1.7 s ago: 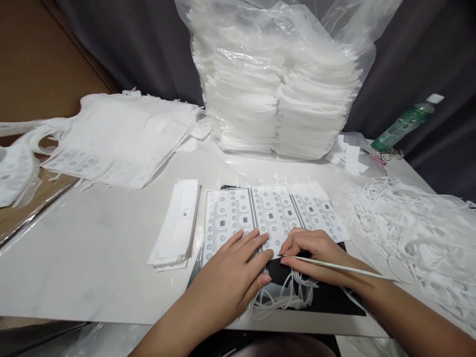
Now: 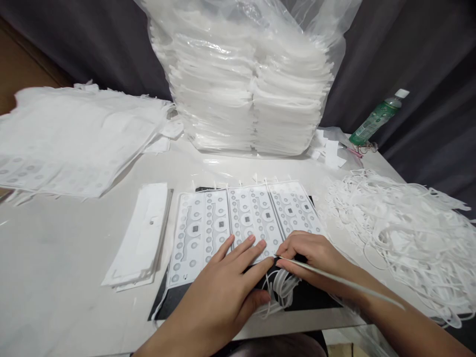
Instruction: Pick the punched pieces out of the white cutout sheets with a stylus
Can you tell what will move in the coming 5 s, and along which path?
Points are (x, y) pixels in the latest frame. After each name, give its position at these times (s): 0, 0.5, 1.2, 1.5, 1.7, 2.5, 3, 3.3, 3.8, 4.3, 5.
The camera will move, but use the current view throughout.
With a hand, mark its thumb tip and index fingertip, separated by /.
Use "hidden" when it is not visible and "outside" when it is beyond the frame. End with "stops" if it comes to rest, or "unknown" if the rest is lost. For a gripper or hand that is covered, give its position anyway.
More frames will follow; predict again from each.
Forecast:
white stylus knife: (338, 280) (364, 281) (363, 258) (362, 261) (360, 282) (390, 279) (383, 274) (378, 303) (365, 312) (423, 301) (405, 294)
left hand: (263, 291)/(277, 260) (261, 291)/(275, 264) (263, 288)/(276, 255) (263, 287)/(277, 255) (264, 289)/(277, 255) (252, 285)/(268, 255) (251, 284)/(267, 256) (254, 284)/(268, 256) (262, 269)/(266, 264) (291, 235)/(286, 238) (306, 251)/(319, 232)
right hand: (281, 262)/(287, 266) (303, 246)/(302, 250) (308, 251)/(314, 256) (308, 252)/(314, 257) (306, 254)/(308, 261) (329, 253)/(333, 259) (325, 252)/(330, 257) (324, 254)/(322, 262) (336, 251)/(328, 242) (381, 237)/(379, 240) (340, 262)/(333, 265)

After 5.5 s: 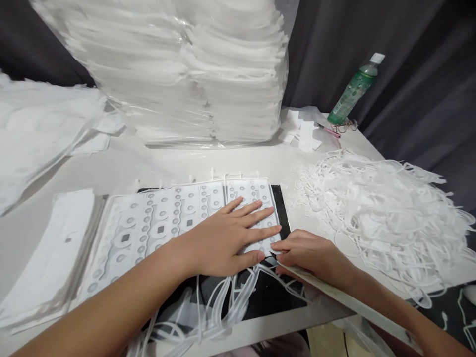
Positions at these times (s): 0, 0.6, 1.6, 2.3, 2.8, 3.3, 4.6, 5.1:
white stylus knife: (348, 300) (327, 323) (321, 324) (339, 303) (328, 316) (323, 314) (286, 294) (291, 285)
right hand: (283, 263)/(276, 271) (280, 270)/(281, 278) (282, 270)/(277, 277) (280, 264)/(285, 273) (280, 262)/(283, 276) (281, 258)/(278, 266) (251, 264)/(268, 264) (254, 243)/(273, 248)

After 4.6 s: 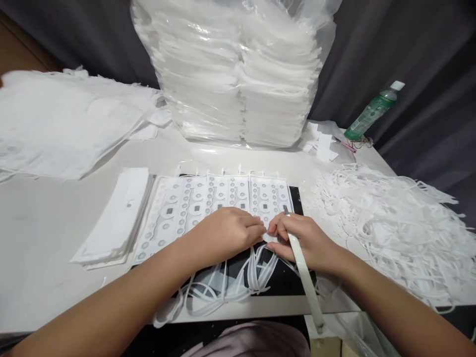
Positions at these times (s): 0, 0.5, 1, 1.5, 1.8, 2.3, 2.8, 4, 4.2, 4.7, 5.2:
white stylus knife: (304, 271) (310, 262) (302, 265) (300, 265) (300, 267) (308, 263) (305, 266) (324, 245) (329, 244) (316, 264) (306, 266)
left hand: (262, 234)/(263, 235) (258, 230)/(261, 233) (260, 232)/(265, 233) (260, 226)/(261, 233) (262, 227)/(264, 232) (262, 227)/(265, 232) (262, 228)/(263, 233) (267, 262)/(268, 243) (261, 250)/(264, 248) (265, 249)/(263, 243) (272, 238)/(275, 235)
right hand: (273, 244)/(289, 245) (279, 225)/(295, 231) (273, 238)/(291, 242) (274, 232)/(287, 240) (275, 234)/(289, 240) (275, 229)/(294, 234) (277, 233)/(290, 240) (296, 203)/(310, 215) (293, 207)/(314, 215) (280, 233)/(298, 227) (279, 240)/(293, 234)

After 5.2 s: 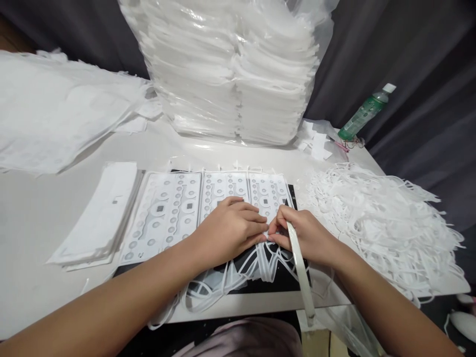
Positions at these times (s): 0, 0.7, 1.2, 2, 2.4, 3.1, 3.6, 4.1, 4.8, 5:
white stylus knife: (300, 263) (296, 260) (301, 260) (301, 261) (302, 258) (299, 265) (289, 263) (289, 265) (287, 260) (287, 256)
left hand: (267, 236)/(269, 233) (267, 230)/(265, 234) (265, 228)/(262, 235) (266, 228)/(262, 232) (274, 246)/(267, 230) (269, 228)/(266, 229) (267, 231)/(263, 228) (264, 228)/(267, 228) (267, 224)/(264, 225) (265, 223)/(266, 225)
right hand: (274, 238)/(287, 232) (275, 233)/(288, 231) (271, 234)/(290, 227) (276, 223)/(292, 228) (276, 222)/(293, 225) (273, 231)/(290, 229) (268, 237)/(281, 233) (269, 232)/(285, 234) (273, 224)/(279, 234) (272, 224)/(277, 231)

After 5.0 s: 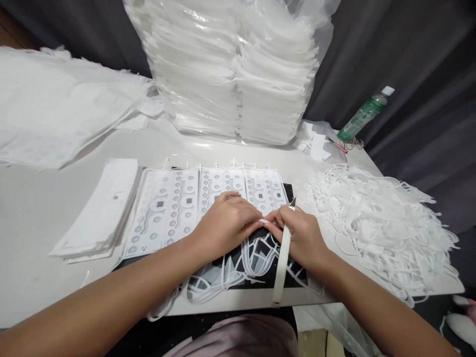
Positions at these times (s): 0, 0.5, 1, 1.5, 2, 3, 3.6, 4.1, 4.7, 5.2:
white stylus knife: (283, 254) (288, 260) (287, 265) (300, 259) (292, 261) (312, 250) (300, 256) (284, 258) (308, 264) (291, 243)
left hand: (262, 221)/(263, 224) (263, 220)/(259, 225) (262, 223)/(262, 227) (254, 231)/(265, 224) (254, 234)/(264, 225) (268, 256)/(278, 227) (268, 263)/(280, 229) (268, 263)/(280, 229) (268, 270)/(282, 235) (228, 255)/(227, 213)
right hand: (270, 222)/(274, 229) (266, 221)/(284, 230) (272, 227)/(278, 235) (279, 217)/(293, 229) (271, 227)/(283, 233) (294, 218)/(309, 222) (288, 223)/(295, 232) (294, 234)/(289, 233) (301, 227)/(306, 232) (267, 203)/(290, 209)

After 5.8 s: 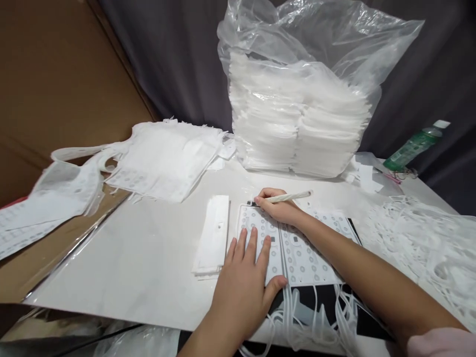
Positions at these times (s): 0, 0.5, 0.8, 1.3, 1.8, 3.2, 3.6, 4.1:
white stylus knife: (283, 198) (284, 203) (283, 221) (305, 203) (304, 208) (324, 209) (313, 234) (347, 209)
left hand: (283, 273)/(269, 237) (281, 273)/(270, 238) (282, 272)/(270, 238) (282, 270)/(271, 237) (281, 270)/(272, 237) (279, 265)/(268, 235) (280, 265)/(268, 234) (275, 260)/(265, 232)
right hand: (255, 198)/(259, 206) (254, 203)/(258, 210) (254, 212)/(254, 216) (272, 203)/(272, 206) (273, 208)/(272, 211) (292, 207)/(290, 210) (293, 211)/(289, 217) (312, 204)/(312, 206)

